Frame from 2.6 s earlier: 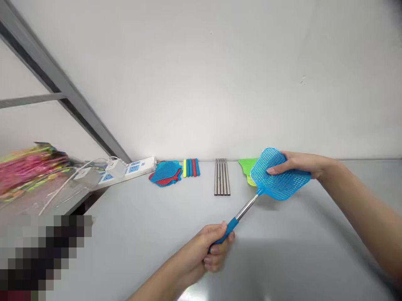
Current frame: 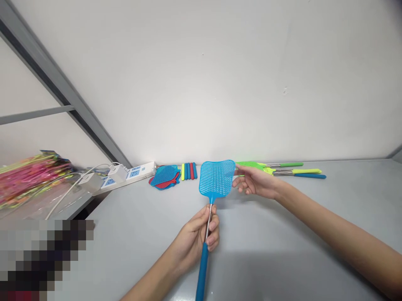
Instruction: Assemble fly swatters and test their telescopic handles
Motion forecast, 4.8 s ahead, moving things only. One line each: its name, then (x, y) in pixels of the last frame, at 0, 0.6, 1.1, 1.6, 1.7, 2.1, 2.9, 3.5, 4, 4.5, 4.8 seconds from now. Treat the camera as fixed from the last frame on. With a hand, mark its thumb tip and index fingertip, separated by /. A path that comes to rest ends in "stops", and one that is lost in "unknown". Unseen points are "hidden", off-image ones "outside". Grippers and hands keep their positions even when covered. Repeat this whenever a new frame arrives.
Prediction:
blue fly swatter with telescopic handle: (210, 209) (200, 206) (199, 200) (198, 202) (202, 203) (213, 213) (213, 217) stops
left hand: (212, 211)/(216, 213) (203, 203)/(201, 193) (196, 196)/(196, 196) (189, 194)/(199, 196) (196, 195)/(204, 201) (213, 207)/(210, 226) (214, 211)/(214, 231) (214, 209)/(214, 232) (214, 210)/(215, 233) (213, 208)/(208, 226) (218, 213)/(216, 235)
right hand: (236, 167)/(230, 176) (214, 204)/(209, 228) (219, 201)/(212, 205) (219, 201)/(210, 205) (218, 202)/(213, 212) (218, 216)/(215, 228) (217, 220)/(219, 234) (217, 219)/(219, 232) (216, 218)/(220, 232) (219, 217)/(217, 228) (219, 218)/(223, 229)

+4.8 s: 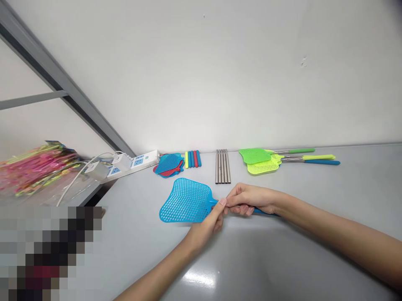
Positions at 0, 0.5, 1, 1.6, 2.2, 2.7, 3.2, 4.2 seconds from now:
blue fly swatter with telescopic handle: (220, 203) (218, 203) (230, 215) (240, 221) (239, 219) (239, 217) (237, 214) (235, 213)
left hand: (223, 199)/(221, 220) (249, 249)/(239, 272) (235, 219)/(237, 217) (229, 225)/(239, 231) (230, 215)/(238, 224) (232, 212)/(236, 222) (232, 211)/(233, 219) (229, 209)/(229, 215)
right hand: (225, 204)/(229, 215) (219, 203)/(221, 213) (237, 217)/(249, 229) (246, 226)/(252, 240) (244, 220)/(253, 231) (246, 219)/(253, 231) stops

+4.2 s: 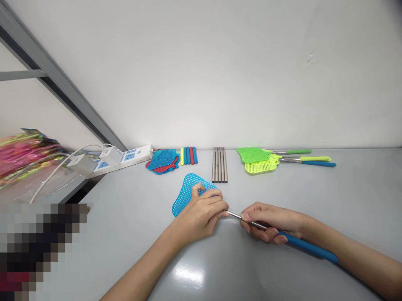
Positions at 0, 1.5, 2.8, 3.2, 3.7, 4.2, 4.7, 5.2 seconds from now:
left hand: (226, 210)/(226, 216) (202, 185)/(199, 175) (218, 193)/(204, 185) (203, 185)/(205, 185) (192, 180)/(199, 178) (197, 179)/(198, 179) (192, 178)/(196, 178) (188, 181)/(195, 175)
right hand: (243, 219)/(249, 233) (246, 216)/(258, 230) (246, 223)/(253, 242) (245, 224)/(253, 242) (246, 223)/(253, 242) (246, 222)/(253, 241) (246, 222)/(253, 241) (246, 217)/(252, 236)

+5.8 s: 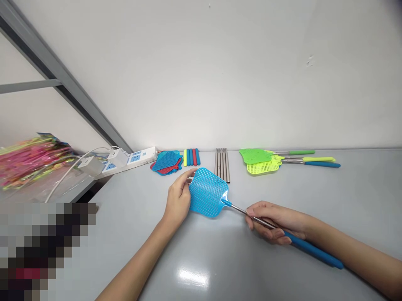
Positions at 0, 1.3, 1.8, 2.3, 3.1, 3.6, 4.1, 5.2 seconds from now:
blue fly swatter with telescopic handle: (238, 209) (239, 203) (239, 202) (239, 202) (238, 204) (237, 211) (238, 222) (239, 222)
left hand: (187, 183)/(198, 170) (187, 179)/(191, 170) (201, 193)/(197, 167) (212, 204)/(213, 171) (230, 220)/(233, 189) (242, 239)/(258, 213) (245, 240)/(249, 221) (233, 221)/(235, 228)
right hand: (248, 212)/(250, 228) (249, 206)/(246, 218) (249, 207)/(247, 218) (247, 206)/(246, 218) (248, 207)/(248, 221) (246, 213)/(247, 227) (243, 221)/(252, 239) (243, 220)/(259, 236)

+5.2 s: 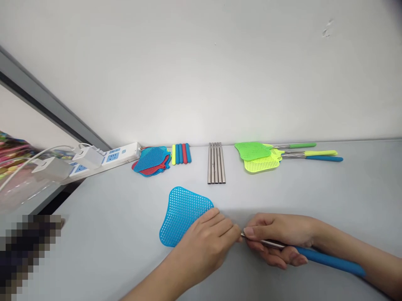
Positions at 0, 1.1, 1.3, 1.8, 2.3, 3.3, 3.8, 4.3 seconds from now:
blue fly swatter with telescopic handle: (239, 233) (234, 219) (234, 218) (234, 218) (234, 218) (235, 215) (235, 211) (233, 211)
left hand: (231, 232)/(234, 241) (224, 216)/(226, 221) (222, 214)/(226, 220) (223, 214)/(225, 220) (222, 215)/(224, 221) (218, 211)/(223, 218) (213, 208)/(220, 214) (210, 207)/(216, 214)
right hand: (243, 231)/(263, 251) (243, 215)/(257, 233) (243, 214)/(257, 233) (245, 215)/(257, 235) (244, 214)/(257, 235) (247, 214)/(262, 231) (250, 211)/(264, 226) (250, 210)/(264, 225)

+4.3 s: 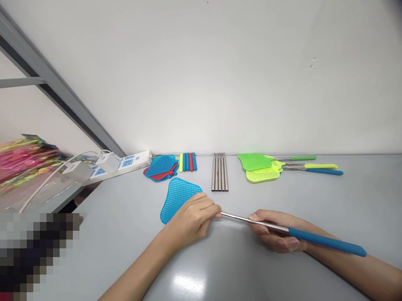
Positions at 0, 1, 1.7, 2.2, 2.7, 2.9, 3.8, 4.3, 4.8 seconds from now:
left hand: (212, 212)/(218, 219) (203, 207)/(208, 213) (203, 206)/(206, 211) (204, 208)/(209, 212) (207, 207)/(211, 212) (210, 210)/(214, 214) (217, 226)/(241, 213) (224, 223)/(232, 224) (223, 217)/(224, 227)
right hand: (250, 218)/(263, 232) (253, 216)/(266, 230) (255, 215)/(269, 229) (259, 212)/(272, 226) (259, 212)/(274, 226) (260, 210)/(274, 223) (257, 211)/(272, 229) (258, 217)/(273, 232) (258, 218)/(273, 231)

